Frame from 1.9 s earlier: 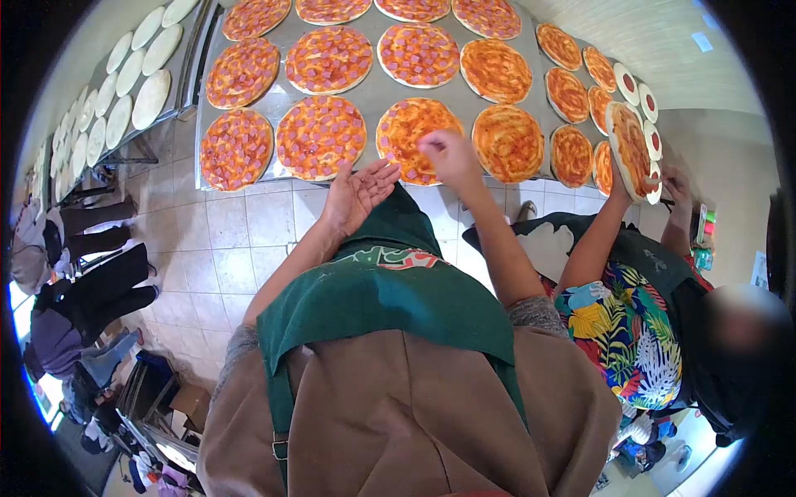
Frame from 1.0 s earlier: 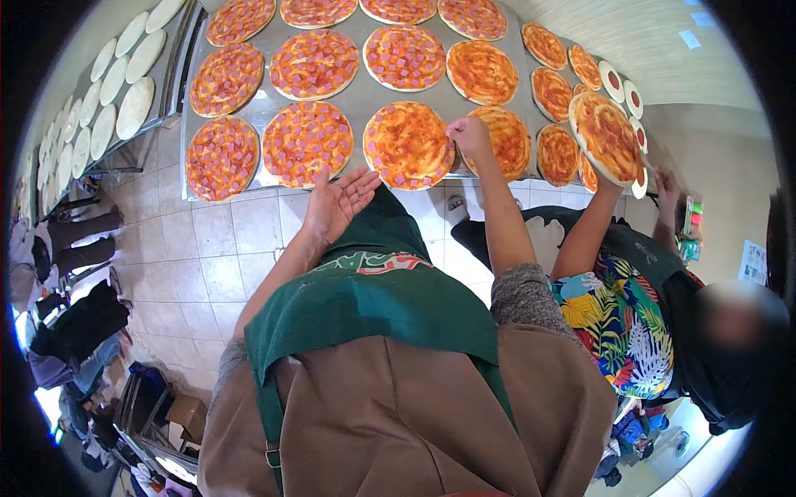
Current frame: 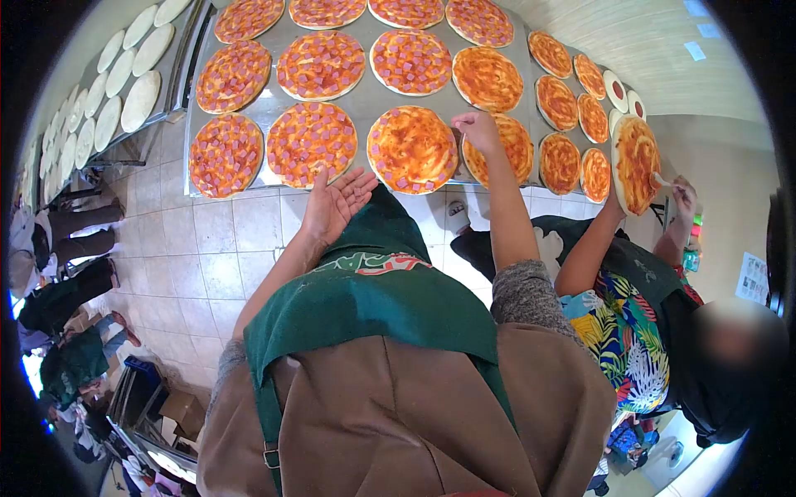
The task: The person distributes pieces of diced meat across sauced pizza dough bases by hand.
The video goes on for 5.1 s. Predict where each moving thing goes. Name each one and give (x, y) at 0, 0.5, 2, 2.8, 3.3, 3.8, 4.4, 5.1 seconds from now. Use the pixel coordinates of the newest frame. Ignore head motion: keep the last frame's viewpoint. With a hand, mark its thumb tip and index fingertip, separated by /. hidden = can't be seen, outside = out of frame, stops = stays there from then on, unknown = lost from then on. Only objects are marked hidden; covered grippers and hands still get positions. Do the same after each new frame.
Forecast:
few pieces of diced pink meat: (350, 195) (350, 193) (353, 193) (356, 192) (348, 196) (352, 195) (366, 195) (426, 171)
left hand: (322, 165)/(363, 171) (319, 164)/(363, 167) (325, 161)/(368, 167) (327, 163)/(364, 164) (317, 167)/(362, 167) (317, 167)/(364, 166) (322, 166)/(363, 170) (275, 199)/(318, 184)
right hand: (456, 124)/(453, 123) (434, 123)/(437, 120) (414, 172)/(420, 170) (371, 194)/(376, 193) (440, 115)/(442, 114) (436, 112)/(438, 111) (376, 190)/(373, 180) (428, 171)/(432, 169)

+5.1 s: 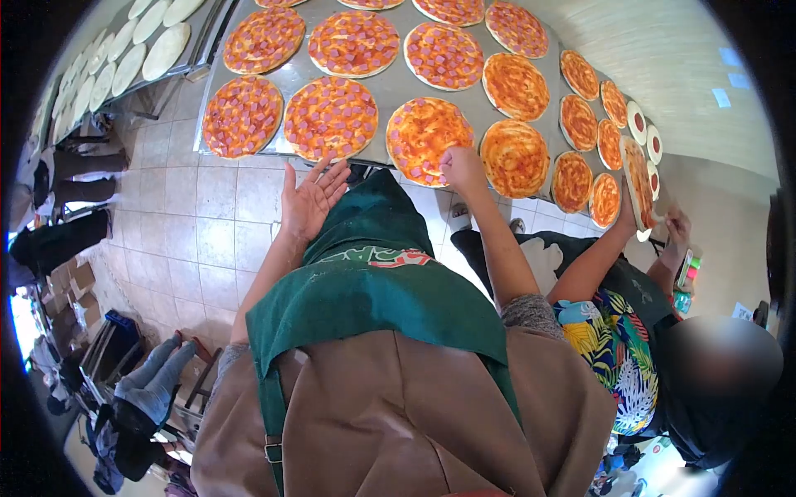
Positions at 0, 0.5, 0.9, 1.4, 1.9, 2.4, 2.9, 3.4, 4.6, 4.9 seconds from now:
handful of diced pink meat: hidden hidden hidden hidden hidden (321, 202) (357, 135) (463, 107) (424, 96) (407, 106)
left hand: (287, 164)/(333, 157) (239, 242)/(261, 218) (276, 299)/(289, 278) (273, 289)/(287, 269) (274, 271)/(290, 253) (291, 207)/(306, 194) (338, 116)/(365, 101) (440, 88)/(463, 86) (403, 82)/(421, 71) (391, 90)/(409, 79)
right hand: (444, 164)/(448, 162) (330, 194)/(332, 190) (319, 164)/(323, 153) (322, 162)/(326, 158) (328, 155)/(333, 157) (316, 180)/(321, 190) (367, 113)/(360, 121) (500, 86)/(489, 96) (443, 88)/(451, 82) (456, 90)/(450, 83)

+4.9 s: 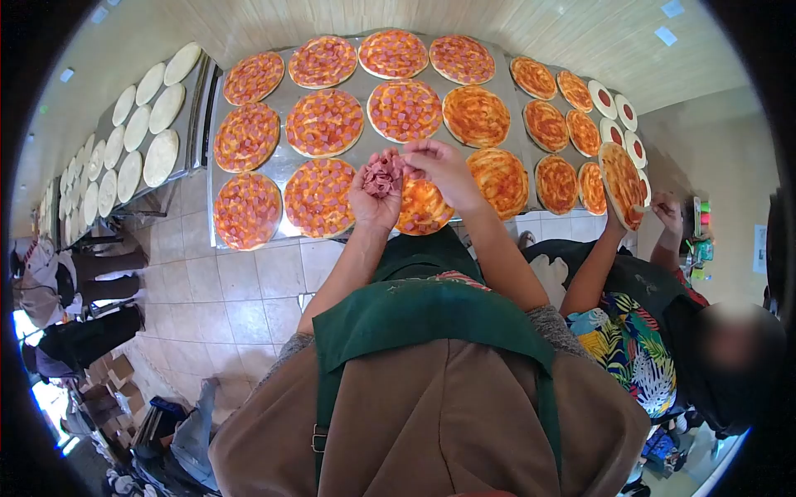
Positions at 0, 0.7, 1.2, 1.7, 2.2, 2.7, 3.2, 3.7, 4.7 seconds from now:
handful of diced pink meat: (379, 178) (341, 197) (337, 219) (335, 220) (338, 217) (334, 221) (333, 223) stops
left hand: (362, 168)/(374, 154) (324, 189)/(336, 175) (318, 214)/(329, 200) (317, 215)/(327, 201) (320, 211)/(331, 198) (315, 215)/(325, 201) (316, 218)/(326, 203) stops
right hand: (411, 156)/(406, 150) (428, 161)/(424, 157) (410, 153)/(408, 150) (426, 142)/(424, 144) (427, 150)/(427, 147) (422, 152)/(422, 150) (414, 154)/(417, 152) (403, 172)/(403, 169) (399, 178)/(401, 175)

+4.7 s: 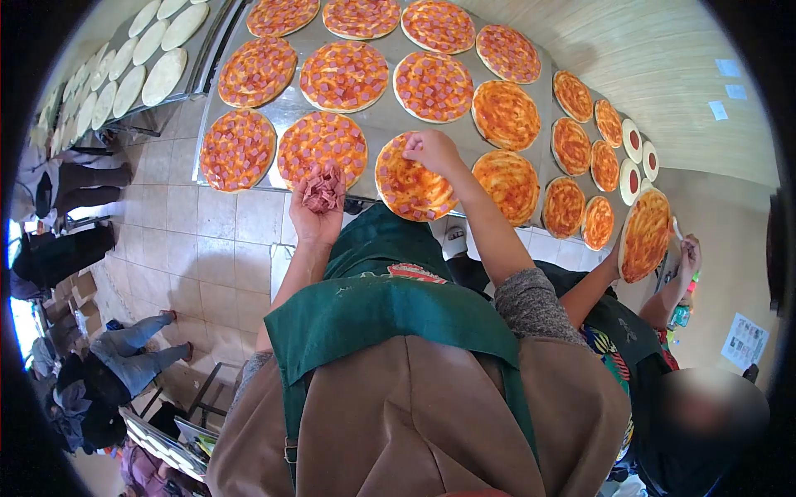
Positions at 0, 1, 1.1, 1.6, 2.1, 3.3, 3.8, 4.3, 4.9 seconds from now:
handful of diced pink meat: (321, 189) (326, 193) (329, 191) (333, 193) (333, 195) (336, 193) (342, 194) (355, 198) (390, 177)
left hand: (304, 180)/(318, 166) (308, 183)/(325, 168) (311, 182)/(327, 167) (313, 184)/(328, 166) (313, 185)/(330, 172) (315, 184)/(331, 167) (321, 183)/(339, 170) (338, 184)/(356, 174) (379, 162)/(399, 154)
right hand: (408, 155)/(411, 152) (436, 139)/(432, 136) (435, 149)/(427, 145) (406, 154)/(403, 151) (405, 159)/(402, 156) (415, 191)/(420, 185) (431, 196)/(438, 191) (438, 182)/(442, 181) (399, 190)/(404, 177)

